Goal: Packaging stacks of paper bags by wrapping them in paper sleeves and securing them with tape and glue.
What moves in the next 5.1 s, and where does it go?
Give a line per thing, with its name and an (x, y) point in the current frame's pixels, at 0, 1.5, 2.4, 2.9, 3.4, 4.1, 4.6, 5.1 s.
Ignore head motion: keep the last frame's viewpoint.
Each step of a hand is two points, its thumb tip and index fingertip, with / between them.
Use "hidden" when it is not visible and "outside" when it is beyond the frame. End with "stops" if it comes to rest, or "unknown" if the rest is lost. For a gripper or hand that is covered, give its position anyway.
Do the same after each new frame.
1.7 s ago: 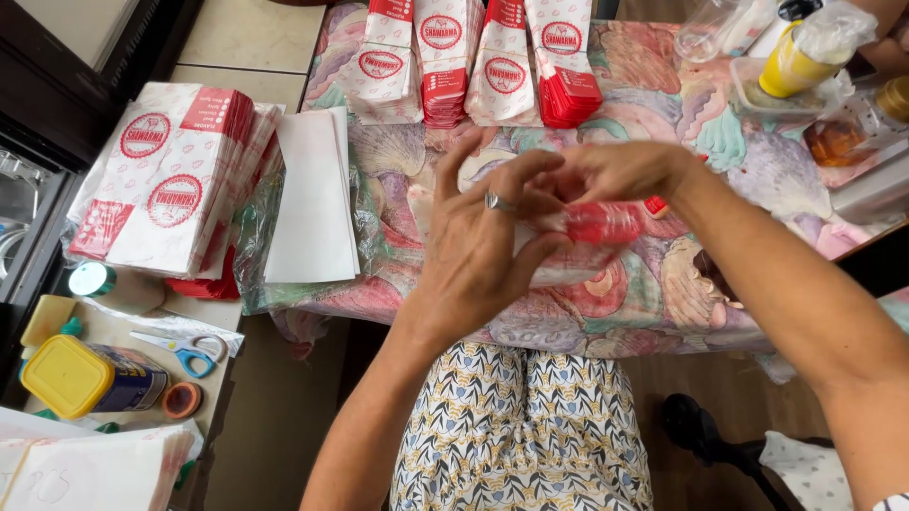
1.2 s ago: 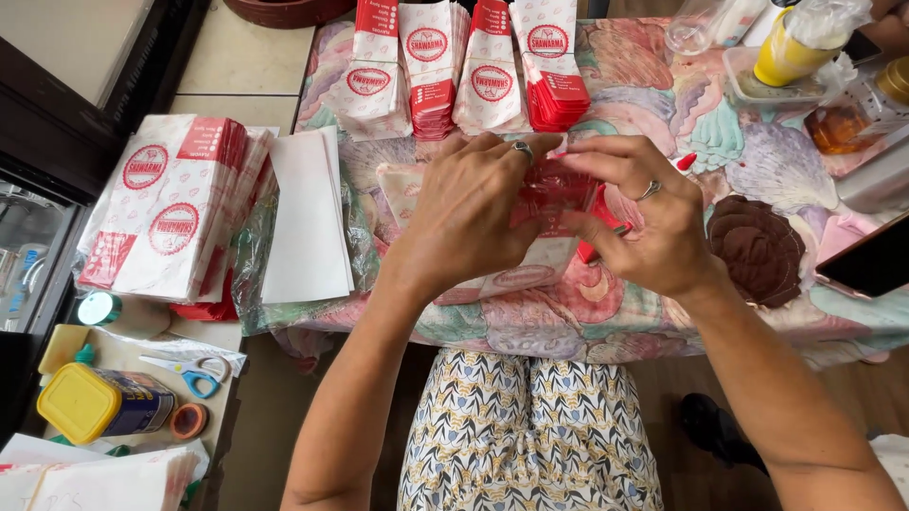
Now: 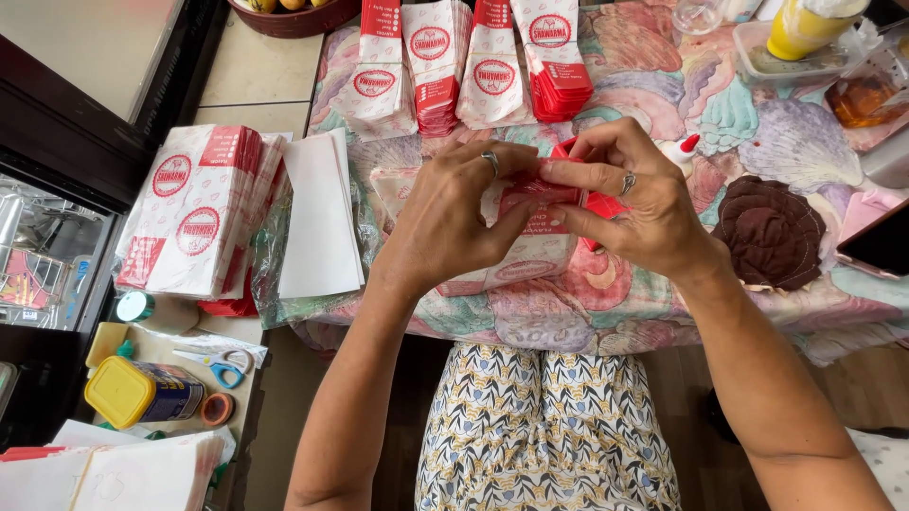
plastic-wrapped pack of red and white paper bags: (497, 234) (509, 212) (510, 187) (515, 186) (519, 191) (510, 212) (488, 212) (491, 209)
left hand: (531, 199)/(540, 157) (554, 199)/(535, 158) (543, 177)/(508, 148) (547, 180)/(514, 150) (547, 182)/(517, 151) (521, 180)/(515, 157) (556, 245)/(515, 144) (567, 270)/(517, 146)
right hand: (551, 213)/(548, 169) (622, 179)/(630, 141) (630, 205)/(634, 207) (645, 244)/(651, 247) (641, 261)/(645, 262) (709, 146)/(725, 163) (563, 193)/(590, 189) (576, 164)/(568, 173)

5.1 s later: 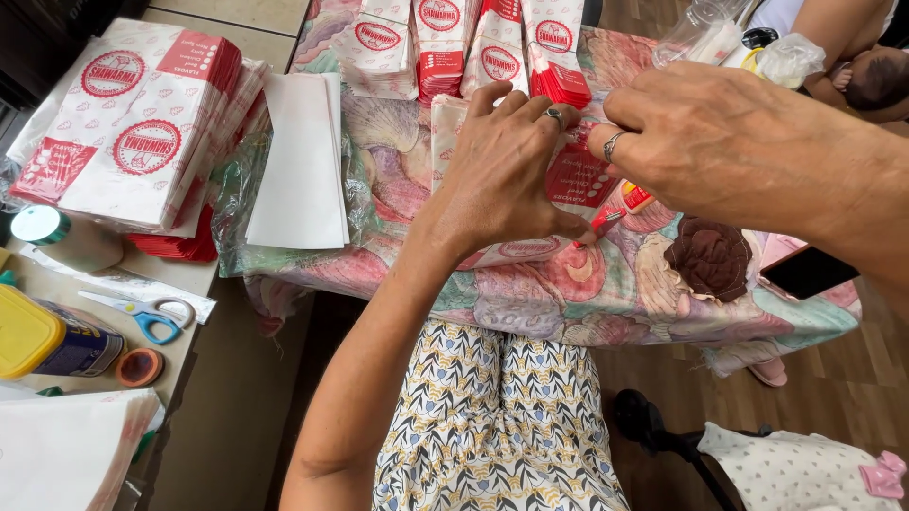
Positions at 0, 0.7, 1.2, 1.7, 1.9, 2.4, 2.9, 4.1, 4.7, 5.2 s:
plastic-wrapped pack of red and white paper bags: (528, 182) (527, 186) (530, 184) (534, 190) (535, 195) (540, 206) (524, 202) (476, 244) (471, 245) (451, 202)
left hand: (594, 252)/(570, 122) (608, 198)/(576, 127) (601, 170)/(568, 130) (595, 186)/(569, 158) (589, 199)/(572, 166) (585, 203)/(578, 167) (532, 205)/(518, 79) (488, 263)/(469, 221) (424, 294)/(395, 306) (306, 242)/(298, 234)
right hand: (634, 147)/(626, 154) (651, 140)/(656, 165) (663, 142)/(655, 142) (625, 133)/(599, 116) (615, 146)/(587, 129) (575, 196)/(557, 186) (577, 192)/(600, 149) (478, 208)/(473, 170) (483, 180)/(496, 164) unknown

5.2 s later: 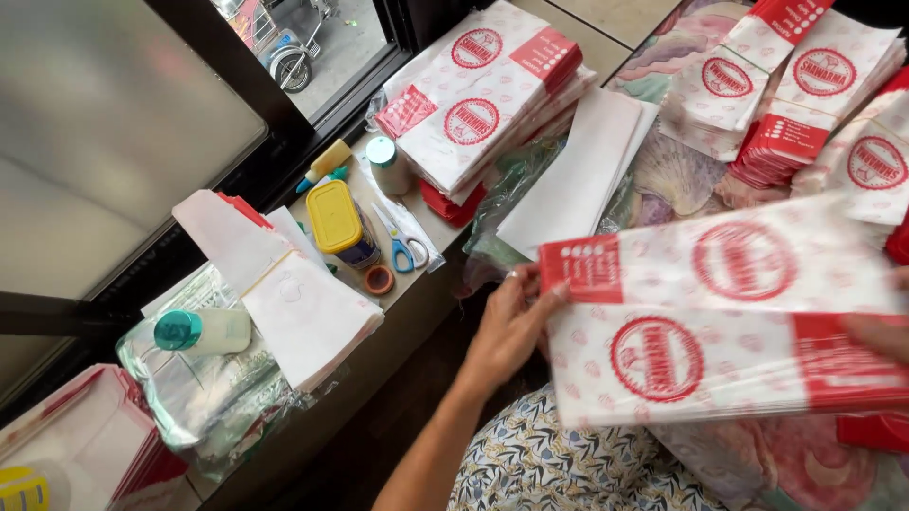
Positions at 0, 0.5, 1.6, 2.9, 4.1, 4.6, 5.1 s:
plastic-wrapped pack of red and white paper bags: (717, 312) (820, 45) outside stops
plastic-wrapped pack of red and white paper bags: (476, 88) (475, 91) (511, 90) (833, 320) outside outside outside
left hand: (556, 284)/(547, 263) (429, 164)/(428, 183) (455, 177)/(430, 176) (681, 336)/(655, 309) outside outside outside

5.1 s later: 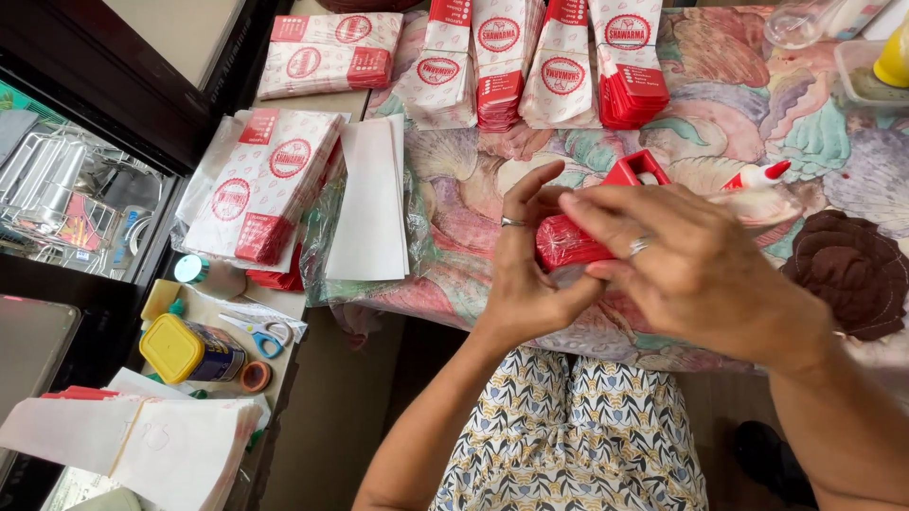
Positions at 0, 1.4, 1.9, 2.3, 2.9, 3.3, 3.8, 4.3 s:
plastic-wrapped pack of red and white paper bags: (646, 234) (641, 247) (646, 251) (595, 209) (568, 206) (549, 206) (616, 266) (590, 255)
left hand: (603, 265)/(562, 168) (610, 265)/(563, 188) (607, 265)/(568, 186) (545, 219)/(479, 147) (443, 188)/(409, 154) (438, 180)/(398, 140) (592, 268)/(567, 180) (571, 275)/(535, 186)
right hand: (592, 273)/(577, 193) (616, 323)/(688, 177) (642, 294)/(757, 122) (656, 306)/(678, 224) (658, 279)/(682, 226) (661, 279)/(665, 243) (644, 298)/(667, 258) (557, 264)/(578, 221)

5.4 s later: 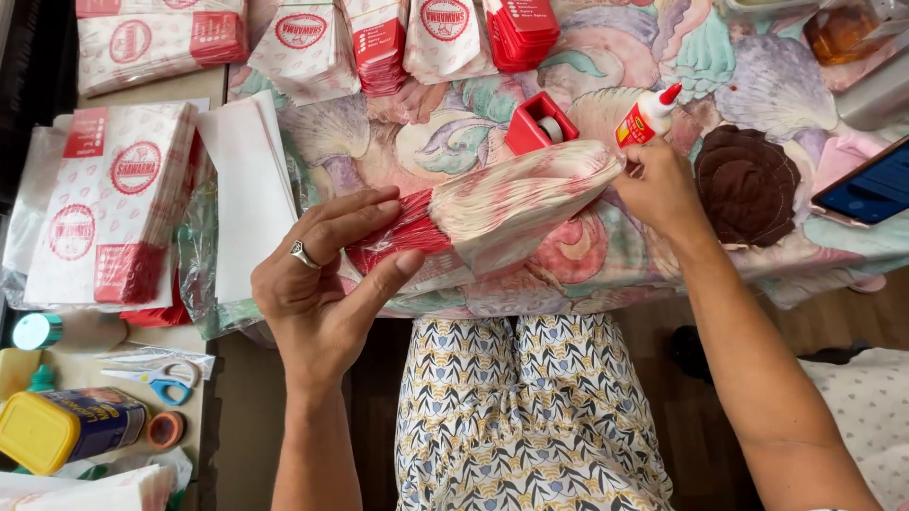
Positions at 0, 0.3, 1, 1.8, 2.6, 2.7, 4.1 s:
plastic-wrapped pack of red and white paper bags: (483, 220) (485, 217) (488, 215) (491, 210) (424, 270) (417, 274) (484, 261)
left hand: (420, 252)/(391, 216) (419, 256)/(390, 217) (417, 251)/(386, 211) (413, 246)/(383, 208) (399, 286)/(376, 188) (398, 289)/(375, 189) (439, 306)/(363, 243)
right hand: (617, 174)/(625, 185) (608, 175)/(615, 174) (638, 204)/(634, 205) (660, 199)/(669, 196) (466, 222)/(466, 241) (449, 227)/(433, 237) (419, 244)/(387, 226)

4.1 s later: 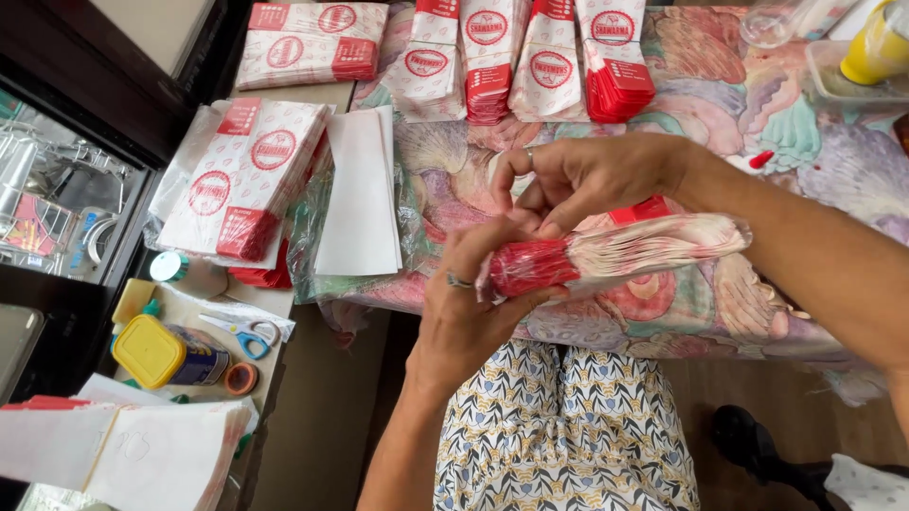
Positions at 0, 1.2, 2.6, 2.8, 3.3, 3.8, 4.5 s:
plastic-wrapped pack of red and white paper bags: (604, 258) (633, 203) (633, 197) (633, 199) (628, 207) (600, 219) (610, 225)
left hand: (553, 292)/(512, 221) (623, 173)/(618, 164) (616, 173)/(609, 161) (618, 172)/(607, 160) (619, 174)/(615, 156) (588, 201)/(604, 160) (618, 188)/(606, 170)
right hand: (542, 237)/(516, 218) (695, 193)/(696, 211) (699, 253)/(699, 253) (692, 257)/(693, 258) (784, 217)/(787, 212) (666, 184)/(724, 179) (655, 166)/(671, 156)

